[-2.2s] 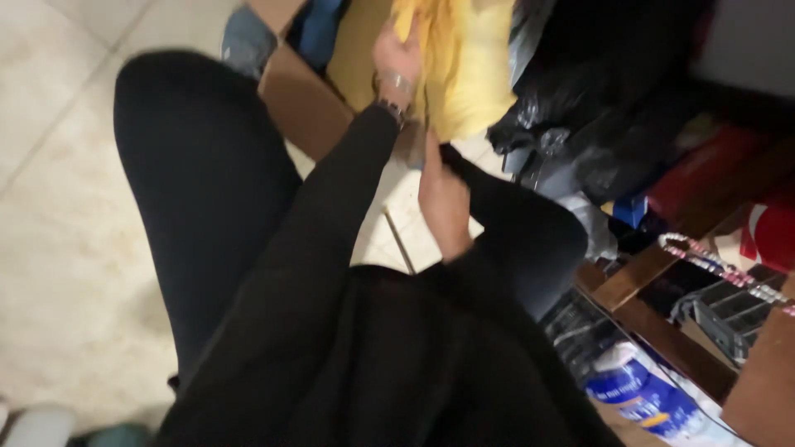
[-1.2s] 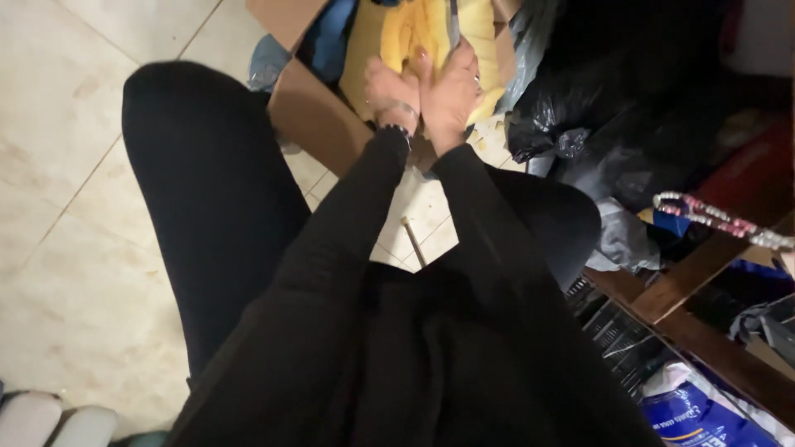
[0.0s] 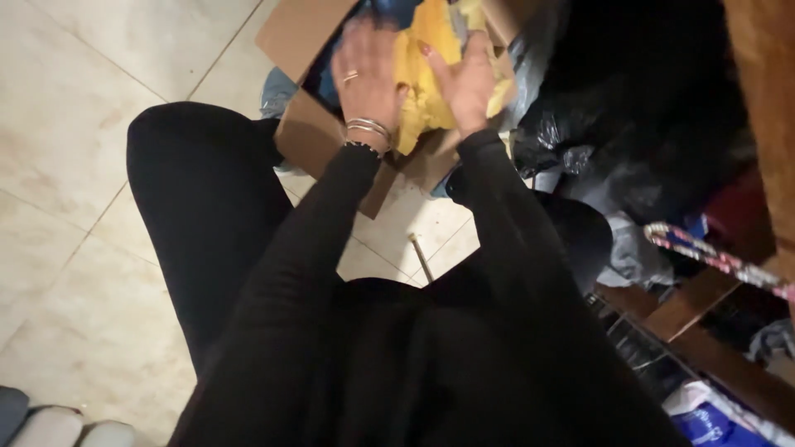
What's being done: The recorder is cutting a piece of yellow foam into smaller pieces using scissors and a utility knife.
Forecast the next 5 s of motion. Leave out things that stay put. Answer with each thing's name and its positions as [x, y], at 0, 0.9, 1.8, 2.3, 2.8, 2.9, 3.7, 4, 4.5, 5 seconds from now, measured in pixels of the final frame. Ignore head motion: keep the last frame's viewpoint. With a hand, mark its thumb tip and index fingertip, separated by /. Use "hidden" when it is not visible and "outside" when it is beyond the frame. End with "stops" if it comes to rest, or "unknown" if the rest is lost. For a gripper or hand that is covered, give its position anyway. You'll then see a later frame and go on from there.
yellow foam piece: [429, 72] [453, 92] [431, 88] [435, 96] [428, 93] [428, 97] [443, 94] [438, 97] [443, 97] [433, 92]
metal knife: [460, 27] [442, 123] [428, 190] [426, 86] [439, 86] [441, 91] [422, 93] [415, 134] [427, 134] [408, 151]
left hand: [410, 68]/[391, 36] [410, 109]/[424, 93] [402, 95]/[399, 75] [400, 100]/[378, 70] [429, 112]/[414, 118] [417, 111]/[403, 104] [417, 109]/[401, 107] [407, 97]/[403, 107] [411, 105]/[411, 108] [390, 90]/[392, 92]
right hand: [426, 46]/[464, 41] [448, 169]/[453, 134] [430, 227]/[433, 191] [423, 101]/[427, 81] [436, 99]/[430, 85] [437, 105]/[437, 89] [432, 123]/[427, 92] [422, 183]/[422, 143] [441, 170]/[440, 140] [417, 192]/[405, 170]

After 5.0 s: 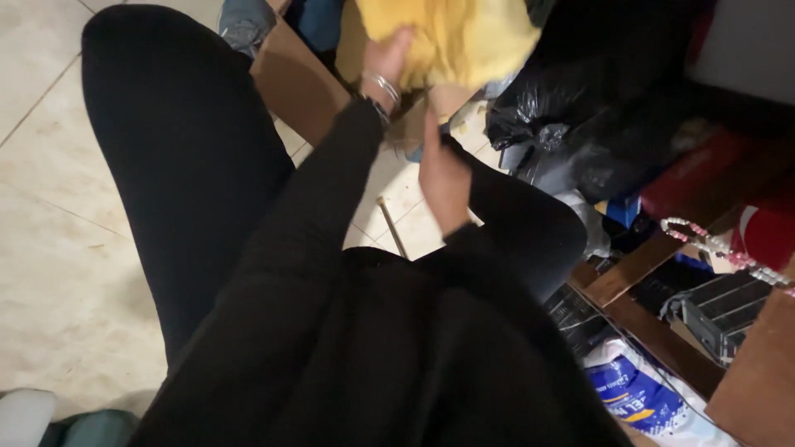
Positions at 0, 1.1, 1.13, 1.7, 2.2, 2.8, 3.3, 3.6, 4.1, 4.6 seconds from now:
yellow foam piece: [453, 37] [468, 30] [466, 28] [452, 46] [455, 35] [455, 40] [451, 50] [447, 42] [456, 47] [450, 52]
metal knife: [430, 97] [429, 57] [428, 55] [432, 129] [421, 40] [434, 19] [422, 110] [451, 102] [511, 9] [526, 15]
left hand: [409, 26]/[406, 30] [448, 6]/outside [445, 5]/outside [401, 28]/[386, 41] [398, 28]/[377, 36] [397, 30]/[391, 38] [398, 35]/[388, 43] [402, 25]/[381, 35] [437, 27]/outside [408, 52]/[393, 39]
right hand: [434, 145]/[423, 119] [428, 90]/[438, 57] [426, 91]/[438, 57] [445, 171]/[443, 135] [421, 97]/[427, 52] [440, 74]/[447, 25] [425, 173]/[429, 125] [455, 146]/[468, 150] [494, 20]/[506, 8] [477, 39]/[532, 13]

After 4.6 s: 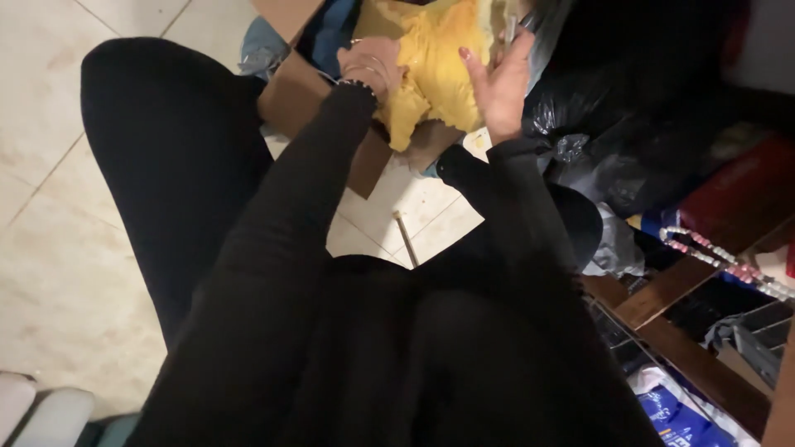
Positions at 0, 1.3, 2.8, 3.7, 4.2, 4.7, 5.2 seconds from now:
yellow foam piece: [441, 65] [468, 59] hidden [456, 59] [458, 77] [453, 80] [454, 68]
metal knife: [511, 25] [407, 19] [428, 29] [407, 25] [411, 118] [432, 109] [402, 31]
left hand: [403, 66]/[389, 54] [408, 68]/[411, 50] unknown
right hand: [464, 50]/[516, 23] [409, 45]/[411, 16] [430, 76]/[435, 34] [412, 65]/[413, 23] [416, 139]/[421, 109] [446, 175]/[447, 137] [411, 66]/[409, 37]

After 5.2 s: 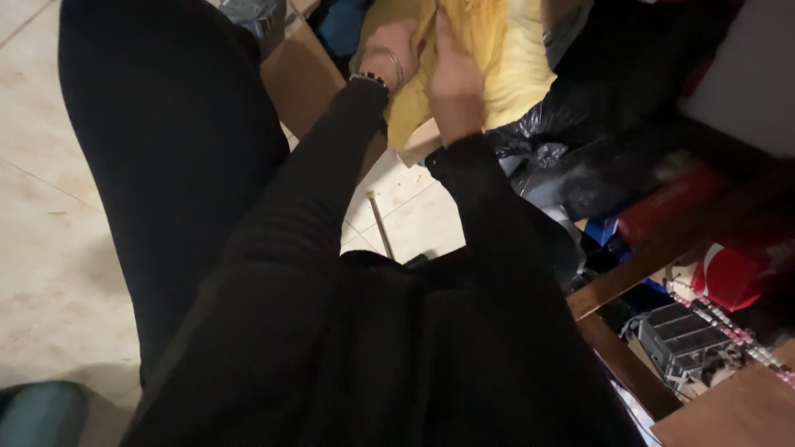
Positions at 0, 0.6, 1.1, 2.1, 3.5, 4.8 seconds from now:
yellow foam piece: [472, 56] [461, 78] [466, 71] [469, 31] [471, 17] [473, 44]
metal knife: [439, 7] [424, 116] [449, 166] outside [477, 5] [428, 76]
left hand: [416, 44]/[415, 41] [410, 49]/[400, 43] [426, 52]/[406, 33] [440, 53]/[425, 62] [443, 18]/outside [407, 8]/outside
right hand: [443, 49]/[443, 16] [425, 164]/[431, 119] [456, 224]/[460, 190] [476, 23]/outside [468, 36]/[456, 25] [435, 134]/[435, 94]

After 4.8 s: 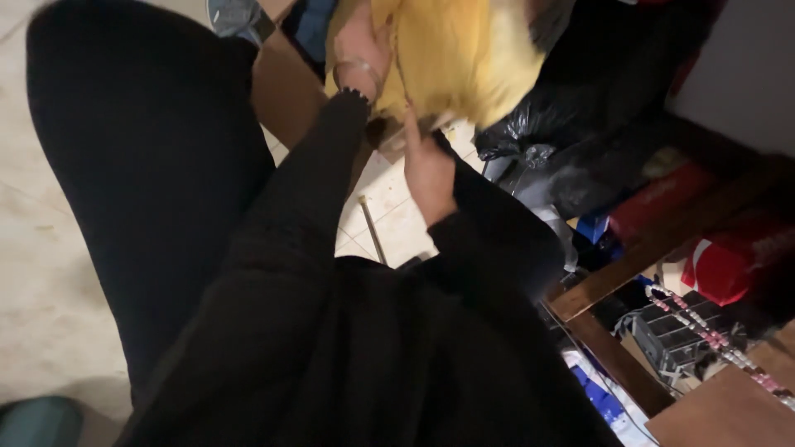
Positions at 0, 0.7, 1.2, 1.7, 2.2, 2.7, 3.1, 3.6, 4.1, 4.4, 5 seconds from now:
yellow foam piece: [450, 56] [463, 58] [457, 76] [462, 64] [454, 73] [454, 67] [458, 61] [448, 75] [446, 67] [433, 68] [507, 110]
metal knife: [405, 89] [432, 4] [417, 127] [427, 34] [406, 79] [445, 127] [411, 6] [406, 145] [414, 145] [400, 147] [476, 77]
left hand: [383, 22]/[372, 13] [401, 30]/[395, 27] [393, 16]/[384, 18] [401, 41]/[385, 33] [380, 38]/[371, 36] [396, 49]/[393, 38] [396, 38]/[391, 29] [379, 37]/[371, 34] [372, 38]/[361, 4] [387, 57]/[337, 3] [447, 70]/[433, 58]
right hand: [415, 146]/[412, 107] [431, 41]/outside [422, 169]/[421, 132] [445, 92]/[438, 61] [411, 139]/[415, 98] [453, 190]/[458, 156] [418, 32]/[418, 15] [407, 194]/[411, 158] [420, 189]/[422, 161] [415, 195]/[416, 166] [467, 134]/[487, 97]

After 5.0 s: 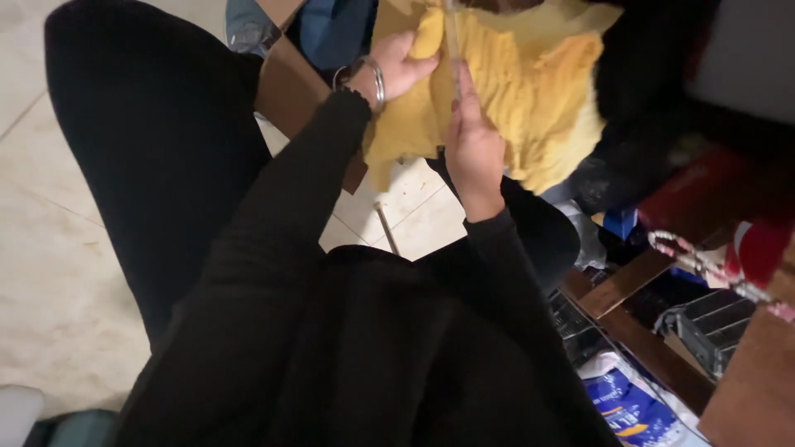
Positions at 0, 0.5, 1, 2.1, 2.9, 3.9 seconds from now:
yellow foam piece: [497, 93] [575, 124] [559, 110] [553, 122] [535, 104] [561, 112]
metal knife: [453, 52] [557, 89] [531, 91] [506, 114] [532, 223] [642, 55]
left hand: [434, 61]/[421, 55] [510, 87]/[483, 91] [490, 73]/[459, 74] [481, 67]/[474, 56] [487, 38]/[465, 41] [488, 66]/[518, 41]
right hand: [455, 110]/[466, 68] [556, 165]/[570, 118] [526, 157]/[550, 119] [504, 167]/[516, 124] [539, 279]/[549, 251] [623, 84]/[664, 47]

